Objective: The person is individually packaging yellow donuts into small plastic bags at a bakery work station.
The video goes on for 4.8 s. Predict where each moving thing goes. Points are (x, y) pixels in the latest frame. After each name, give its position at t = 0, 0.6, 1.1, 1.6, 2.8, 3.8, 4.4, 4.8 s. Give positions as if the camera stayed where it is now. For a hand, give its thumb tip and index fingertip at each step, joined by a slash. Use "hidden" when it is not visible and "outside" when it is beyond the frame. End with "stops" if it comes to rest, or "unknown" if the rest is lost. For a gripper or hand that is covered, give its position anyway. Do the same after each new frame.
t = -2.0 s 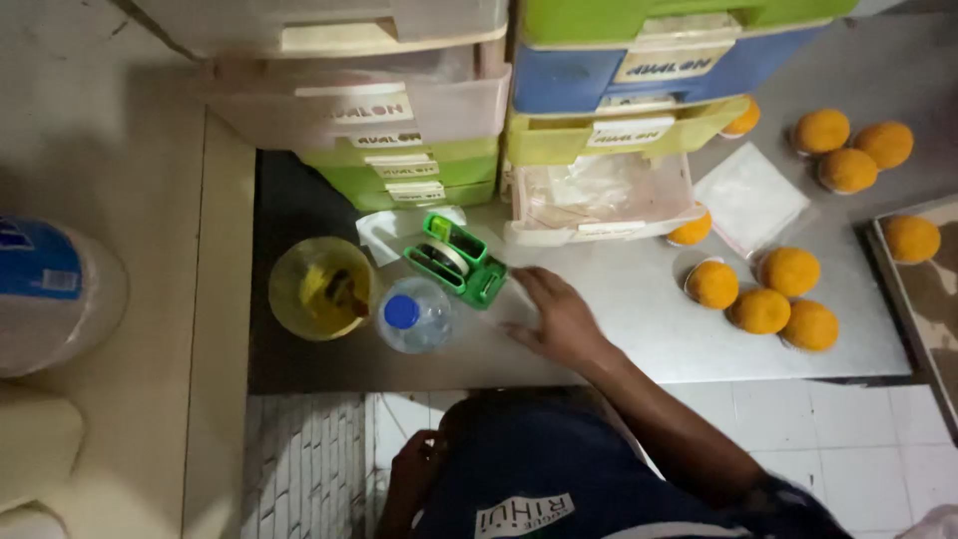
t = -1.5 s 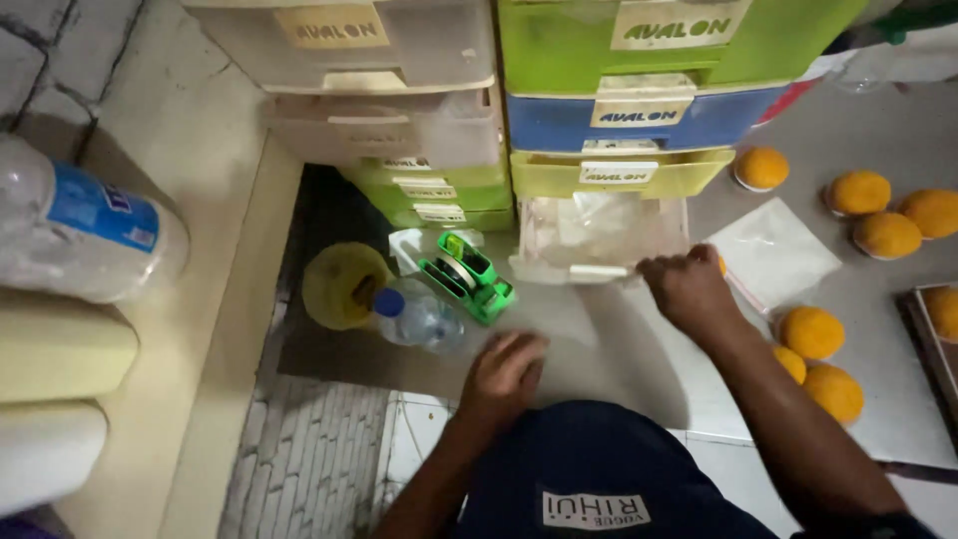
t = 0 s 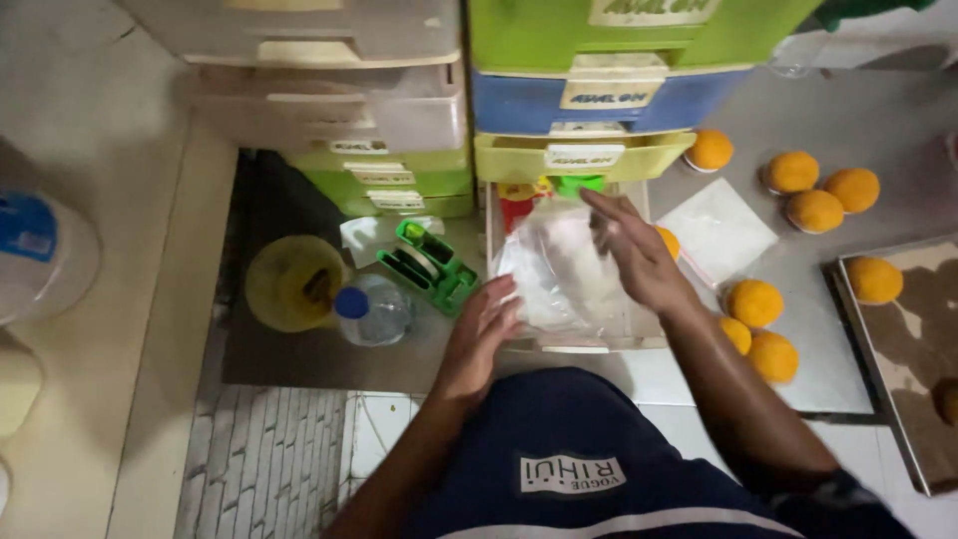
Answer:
small clear plastic bag: (557, 262) (637, 308) (608, 295) (596, 292) (692, 334) (577, 315) (571, 310) (553, 311)
left hand: (511, 310)/(506, 278) (637, 305)/(628, 279) (597, 276)/(584, 284) (579, 282)/(573, 269) (678, 357)/(695, 262) (554, 270)/(563, 249) (555, 272)/(561, 250) (536, 276)/(549, 252)
right hand: (613, 227)/(589, 193) (663, 315)/(659, 314) (666, 304)/(663, 315) (618, 293)/(644, 307) (644, 348)/(634, 301) (757, 377)/(793, 329) (814, 375)/(842, 365) (776, 362)/(792, 371)

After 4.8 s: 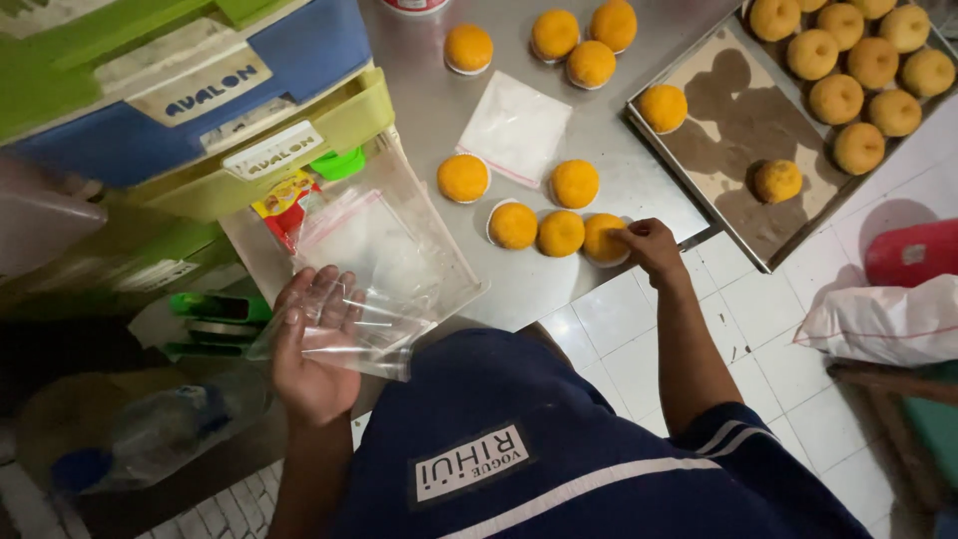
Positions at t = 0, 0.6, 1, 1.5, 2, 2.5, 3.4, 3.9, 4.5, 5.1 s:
small clear plastic bag: (341, 329) (337, 336) (374, 329) (359, 320) (364, 336) (407, 320) (283, 314) (320, 304) (345, 277) (395, 358)
yellow donut in paper liner: (606, 238) (609, 262) (577, 273) (411, 255) (385, 276) (430, 262) (443, 263) (420, 277) (327, 247) (392, 344)
left hand: (293, 310)/(307, 270) (291, 317)/(308, 277) (335, 303)/(356, 267) (349, 285)/(362, 250) (332, 287)/(349, 272) (378, 275)/(400, 265) (219, 316)/(235, 221) (309, 308)/(282, 227) (326, 260)/(342, 225) (314, 305)/(398, 296)
right hand: (612, 230)/(633, 227) (616, 262)/(622, 252) (572, 297)/(571, 259) (428, 289)/(407, 215) (443, 265)/(387, 262) (480, 234)/(437, 249) (466, 287)/(443, 247) (439, 287)/(436, 255) (407, 330)/(370, 274) (384, 403)/(348, 322)

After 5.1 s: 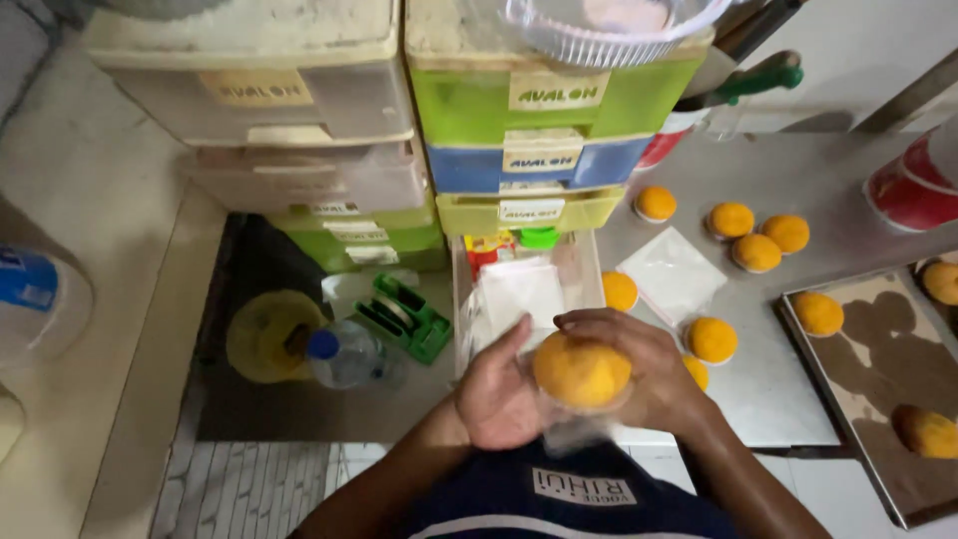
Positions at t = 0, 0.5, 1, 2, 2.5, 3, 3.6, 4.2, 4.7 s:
small clear plastic bag: (578, 382) (547, 371) (547, 369) (547, 377) (473, 344) (523, 363) (544, 343) (555, 355) (576, 365)
yellow donut in paper liner: (581, 370) (547, 369) (548, 373) (544, 378) (472, 346) (522, 363) (540, 344) (552, 355) (574, 365)
left hand: (528, 317)/(589, 341) (518, 333)/(543, 309) (505, 330)/(514, 282) (521, 363)/(548, 326) (430, 326)/(437, 272) (474, 327)/(481, 270) (550, 357)/(511, 277) (554, 374)/(546, 303) (535, 358)/(556, 335)
right hand: (568, 406)/(568, 335) (584, 332)/(545, 332) (635, 324)/(628, 288) (635, 296)/(636, 300) (767, 474)/(768, 452) (632, 363)/(627, 342) (644, 300)/(622, 286) (608, 325)/(576, 308) (649, 372)/(623, 335)

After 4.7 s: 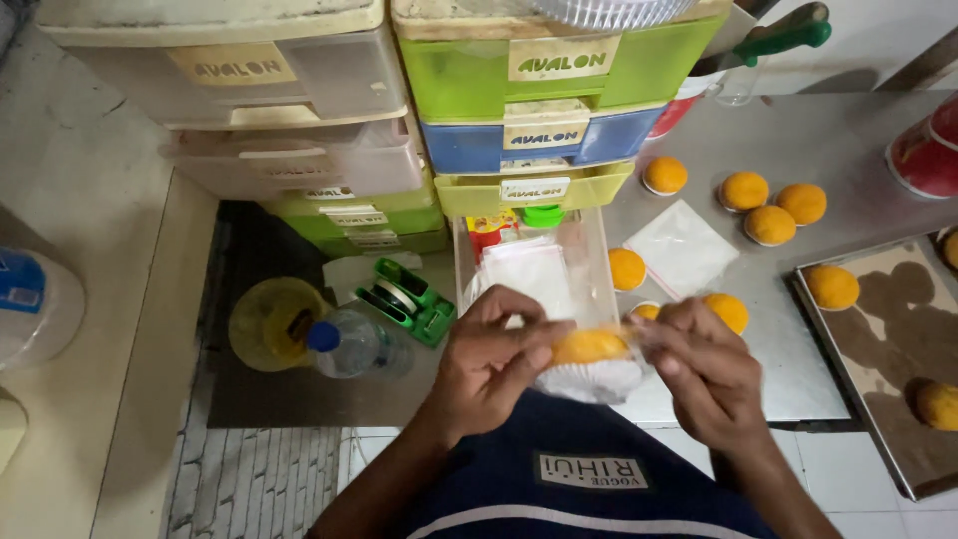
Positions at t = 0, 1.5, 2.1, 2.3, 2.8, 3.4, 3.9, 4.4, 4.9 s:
small clear plastic bag: (590, 359) (607, 348) (801, 271) (818, 184) (710, 132) (720, 129) stops
yellow donut in paper liner: (588, 359) (604, 344) (801, 270) (817, 183) (710, 131) (719, 126) stops
small clear plastic bag: hidden hidden hidden hidden hidden hidden hidden (502, 267) (541, 278)
left hand: (545, 346)/(566, 322) (557, 332)/(559, 323) (564, 327)/(568, 314) (587, 314)/(589, 304) (546, 329)/(541, 316) (618, 341)/(624, 329) (563, 350)/(556, 337) (535, 319)/(527, 288) (557, 281)/(510, 247)
right hand: (662, 358)/(636, 319) (592, 400)/(601, 338) (808, 281)/(793, 258) (816, 183)/(798, 175) (724, 121)/(709, 125) (714, 269)/(723, 252) (674, 268)/(673, 263) (534, 284)/(528, 266) (561, 264)/(564, 259)

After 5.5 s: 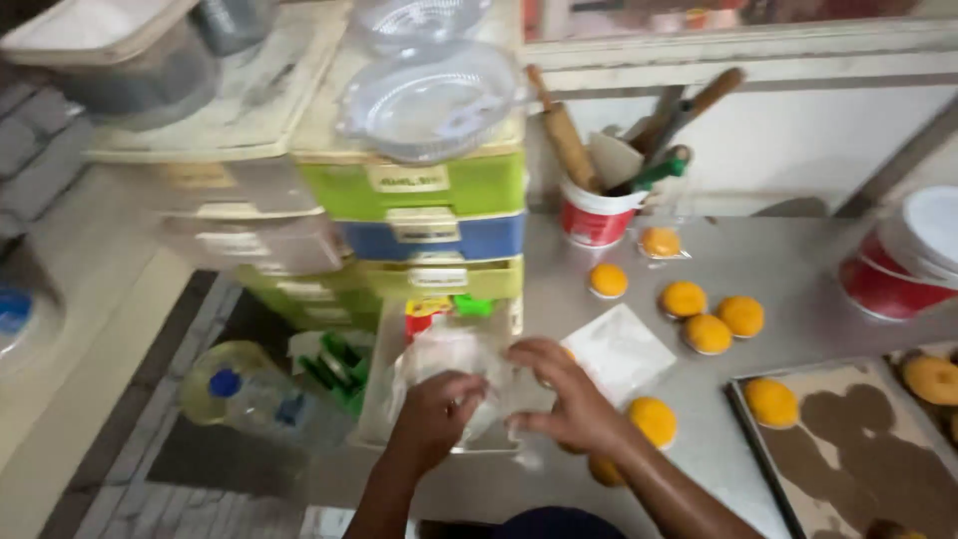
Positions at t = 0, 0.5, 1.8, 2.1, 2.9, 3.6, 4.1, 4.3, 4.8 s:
small clear plastic bag: (501, 404) (601, 481) (626, 434) (633, 441) (629, 451) (678, 439) (583, 404) (507, 372) (535, 403)
left hand: (479, 394)/(488, 388) (612, 485)/(605, 424) (607, 434)/(606, 427) (614, 451)/(620, 418) (626, 470)/(639, 415) (667, 438)/(653, 366) (556, 366)/(565, 352) (480, 339)/(490, 318) (497, 367)/(506, 352)
right hand: (506, 424)/(505, 357) (626, 464)/(613, 439) (618, 451)/(615, 448) (641, 455)/(628, 441) (658, 459)/(633, 430) (631, 452)/(639, 416) (624, 477)/(613, 458) (689, 437)/(711, 402) (628, 417)/(657, 403)

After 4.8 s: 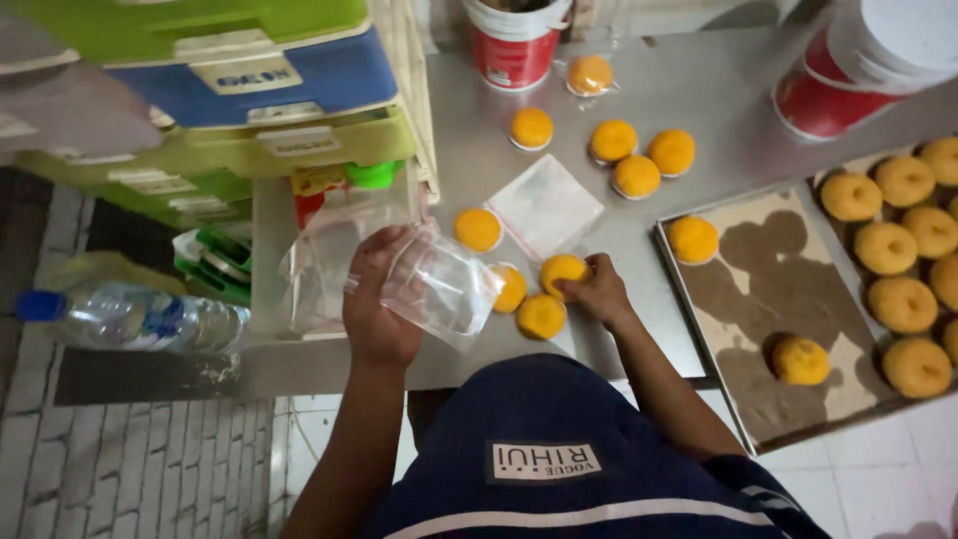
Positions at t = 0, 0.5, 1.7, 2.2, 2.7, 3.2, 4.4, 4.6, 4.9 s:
small clear plastic bag: (431, 284) (495, 272) (493, 258) (487, 261) (548, 318) (535, 332) (522, 335) (484, 320) (517, 336)
yellow donut in paper liner: (564, 275) (575, 297) (507, 272) (476, 256) (546, 315) (534, 342) (521, 342) (481, 325) (513, 343)
left hand: (380, 252)/(391, 232) (438, 233)/(458, 205) (509, 271)/(461, 220) (499, 273)/(503, 249) (492, 271)/(533, 279) (523, 300)/(534, 280) (478, 312)/(509, 293) (424, 295)/(455, 274) (457, 297)/(486, 276)
right hand: (554, 282)/(585, 263) (583, 304)/(583, 269) (574, 323)/(554, 287) (558, 326)/(540, 287) (538, 342)/(534, 279) (551, 298)/(533, 333) (637, 238)/(639, 228) (626, 300)/(615, 283) (594, 323)/(598, 302)

